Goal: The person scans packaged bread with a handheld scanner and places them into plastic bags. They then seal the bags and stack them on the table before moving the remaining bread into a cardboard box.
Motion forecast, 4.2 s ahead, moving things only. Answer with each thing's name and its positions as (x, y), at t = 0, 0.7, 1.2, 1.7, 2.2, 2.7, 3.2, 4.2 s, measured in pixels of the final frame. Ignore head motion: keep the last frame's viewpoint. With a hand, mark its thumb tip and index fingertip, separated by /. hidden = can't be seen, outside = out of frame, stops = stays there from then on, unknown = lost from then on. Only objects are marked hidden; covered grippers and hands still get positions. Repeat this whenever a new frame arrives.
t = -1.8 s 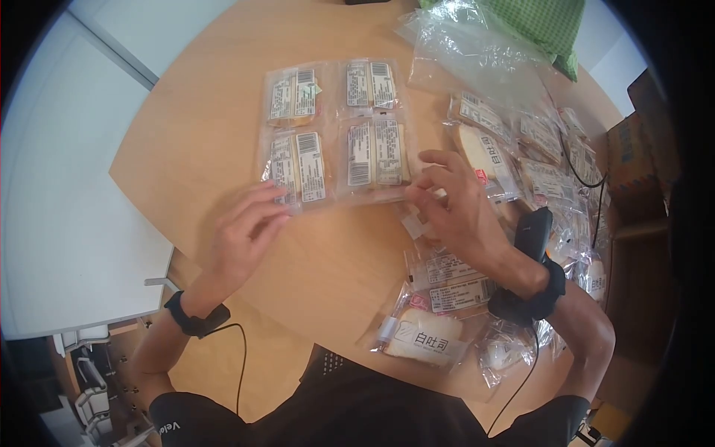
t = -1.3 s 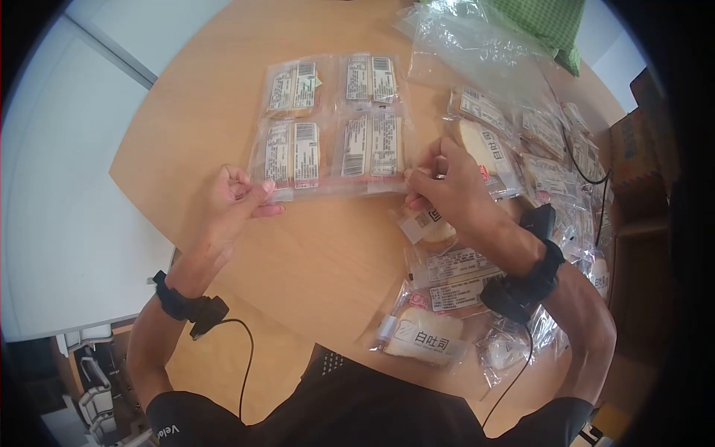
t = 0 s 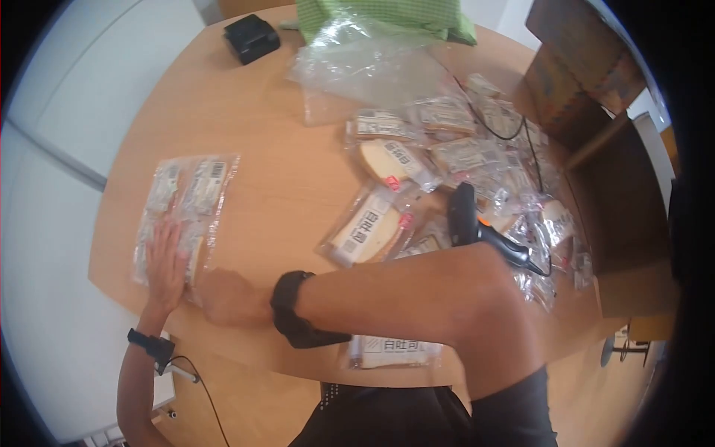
clear zip bag with red seal: (369, 73) (377, 69) (349, 49) (305, 57) (280, 175) (339, 210) (370, 170) (370, 170)
packet of sliced white bread: (425, 244) (425, 244) (425, 244) (425, 244) (425, 244) (421, 261) (487, 248) (428, 142)
black handheld barcode scanner: (480, 231) (480, 231) (480, 231) (480, 231) (480, 231) (480, 231) (480, 231) (486, 195)
left hand: (183, 252)/(177, 223) (396, 98)/(393, 78) (300, 30)/(298, 39) (239, 27)/(233, 18) (311, 192)/(315, 165) (311, 278)/(316, 255) (432, 226)/(429, 218) (409, 141)/(402, 124)
right hand: (207, 304)/(209, 299) (471, 347)/(462, 327) (502, 306)/(509, 283) (398, 118)/(404, 84) (352, 230)/(343, 214) (438, 303)/(425, 273) (484, 286)/(481, 266) (490, 236)/(494, 155)

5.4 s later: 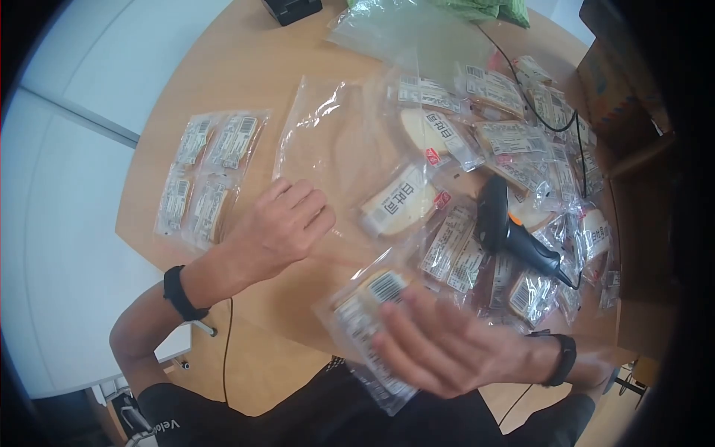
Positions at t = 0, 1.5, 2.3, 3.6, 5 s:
clear zip bag with red seal: (341, 162) (335, 157) (362, 159) (362, 159) (330, 142)
packet of sliced white bread: (374, 322) (306, 106) stops
packet of sliced white bread: (407, 330) (407, 330) (415, 327) (438, 166) (373, 155)
black handheld barcode scanner: (511, 232) (511, 232) (491, 211) (512, 206) (500, 225)
left hand: (310, 227)/(325, 211) (337, 282)/(338, 237) (385, 359)/(419, 326) (400, 147)/(413, 134) (344, 281)/(342, 234)
right hand: (412, 340)/(391, 320) (391, 284)/(381, 260) (497, 245)/(505, 166) (506, 250)/(532, 156) (379, 203)/(362, 170)

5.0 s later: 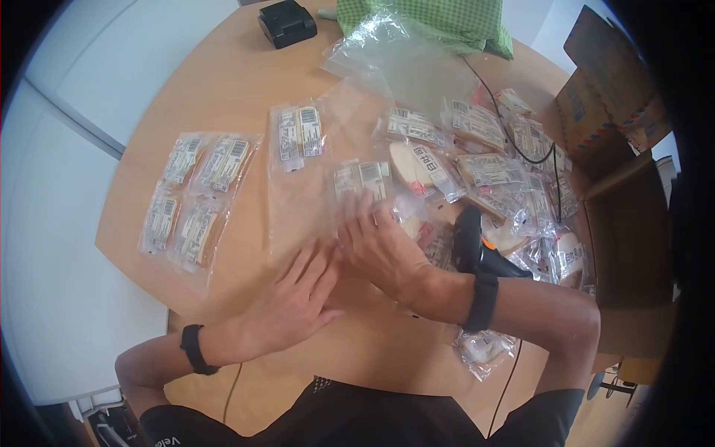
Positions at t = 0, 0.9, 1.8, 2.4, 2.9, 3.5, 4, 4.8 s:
clear zip bag with red seal: (324, 173) (325, 169) (351, 161) stops
packet of sliced white bread: (364, 188) (365, 116) stops
packet of sliced white bread: (416, 229) (416, 229) (428, 262) (408, 165) (393, 224) (425, 216) (414, 192) (415, 273)
black handheld barcode scanner: (480, 251) (480, 251) (467, 230) (532, 232) (497, 247) (490, 248) (484, 252) (482, 256)
left hand: (334, 306)/(334, 262) (321, 313)/(323, 262) (415, 257)/(416, 246) (414, 100)/(411, 105) (428, 192)/(422, 154) (462, 162)/(456, 157) (395, 141)/(389, 133) (332, 216)/(327, 202)
right hand: (367, 233)/(352, 201) (344, 193)/(346, 161) (476, 263)/(485, 197) (529, 269)/(551, 177) (501, 284)/(517, 204) (487, 285)/(506, 203) (494, 290)/(503, 219) (444, 305)/(444, 278)

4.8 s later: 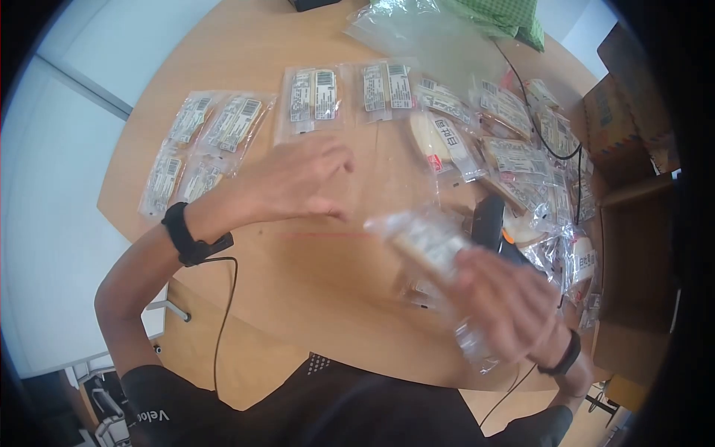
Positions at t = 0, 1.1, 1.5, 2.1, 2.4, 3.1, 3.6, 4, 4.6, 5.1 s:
clear zip bag with red seal: (352, 140) (376, 123) (401, 136) (401, 136) (401, 136) (401, 136) (401, 136) (401, 136) (364, 146) (360, 142)
packet of sliced white bread: (436, 257) (315, 153) (311, 161) stops
packet of sliced white bread: (503, 107) (503, 107) (503, 107) (494, 84) (499, 65) (460, 137) (473, 148) (401, 143) (410, 275) (398, 277)
black handheld barcode scanner: (497, 237) (497, 237) (497, 237) (497, 237) (497, 237) (523, 214) (515, 206) (513, 248) (504, 241) (504, 241)
left hand: (346, 184)/(342, 169) (336, 198)/(335, 192) (320, 212)/(334, 189) (364, 215)/(374, 180) (497, 144)/(476, 103) (448, 144)/(438, 131) (464, 160)/(451, 142) (395, 149)/(391, 145) (360, 218)/(376, 182) (361, 222)/(364, 199)
right hand: (460, 294)/(467, 266) (330, 251)/(319, 216) (435, 226)/(430, 208) (488, 111)/(503, 67) (496, 108)/(521, 83) (519, 261)/(554, 162) (518, 257)/(534, 163) (522, 277)/(538, 196) (440, 314)/(433, 288) (413, 315)/(404, 295)

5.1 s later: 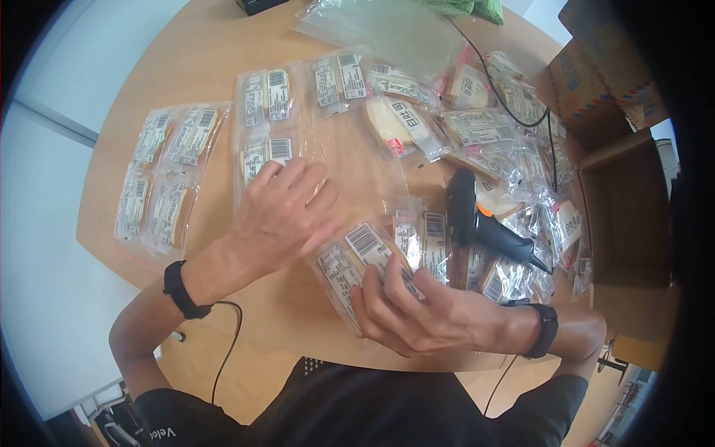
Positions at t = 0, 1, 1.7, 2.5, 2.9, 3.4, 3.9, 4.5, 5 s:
clear zip bag with red seal: (313, 136) (316, 133) (309, 139) (301, 133) (299, 121) (289, 132) (269, 157) (179, 150) (165, 183)
packet of sliced white bread: (266, 97) (266, 97) (266, 97) (266, 97) (263, 98) (261, 99) (257, 103) (166, 78) (150, 137)
packet of sliced white bread: (338, 79) (338, 79) (338, 79) (338, 79) (334, 78) (332, 85) (327, 109) (227, 93) (189, 137)
packet of sliced white bread: (266, 159) (266, 159) (266, 159) (266, 159) (254, 158) (243, 160) (217, 178) (115, 166) (126, 199)
packet of sliced white bread: (363, 268) (356, 218) (331, 148) (331, 148) (326, 131) (314, 145) (285, 185) (174, 194) (164, 210)
left hand: (326, 217)/(325, 193) (304, 208)/(305, 196) (278, 261)/(292, 215) (271, 232)/(274, 214) (234, 193)/(233, 201) (216, 184)/(220, 183) (206, 200)/(225, 207) (101, 201)/(113, 201) (117, 228)/(123, 233)
right hand: (391, 305)/(378, 286) (376, 264)/(355, 234) (395, 244)/(382, 224) (383, 199)/(386, 184) (382, 165)/(386, 167) (364, 185)/(369, 160) (356, 118)/(366, 101) (250, 53)/(253, 51) (209, 101)/(204, 102)

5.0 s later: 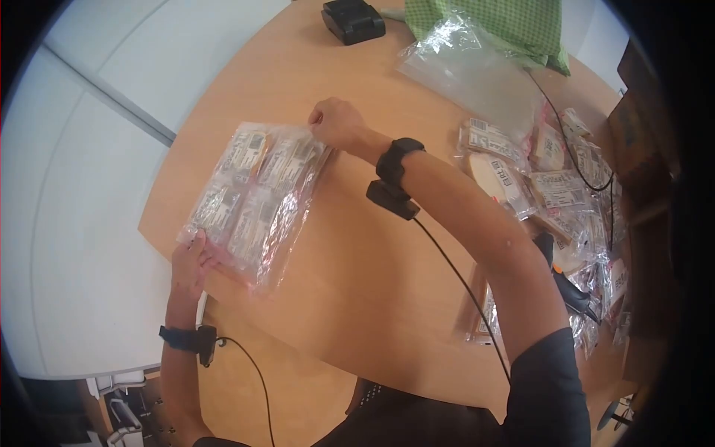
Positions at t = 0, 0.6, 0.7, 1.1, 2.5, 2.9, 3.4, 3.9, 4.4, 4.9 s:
clear zip bag with red seal: (257, 199) (272, 193) stops
packet of sliced white bread: (484, 313) (484, 313) (484, 313) (484, 313) (514, 350) (472, 375) (532, 206) (494, 201) (543, 248) (470, 355)
clear zip bag with red seal: (475, 78) (475, 78) (475, 78) (478, 83) (509, 250) (509, 250) (509, 250) (509, 250) (509, 250) (457, 232)
black handheld barcode scanner: (562, 285) (562, 285) (562, 285) (562, 285) (570, 252) (584, 250) (595, 267) (576, 255) (600, 304) (600, 304)
left hand: (198, 233)/(203, 238) (444, 148)/(437, 140) (496, 122)/(484, 117) (507, 91)/(506, 94) (505, 351)/(523, 341) (490, 364)/(494, 334) (534, 201)/(512, 172) (492, 193)/(477, 169) (529, 297)/(531, 233) (436, 285)/(440, 278)
right hand: (317, 128)/(311, 128) (600, 212)/(599, 199) (598, 247)/(602, 227) (572, 329)/(584, 303) (560, 278)/(581, 222) (566, 278)/(588, 224) (569, 308)/(606, 235) (564, 297)/(590, 229) (532, 296)/(562, 229) (500, 371)/(494, 357)

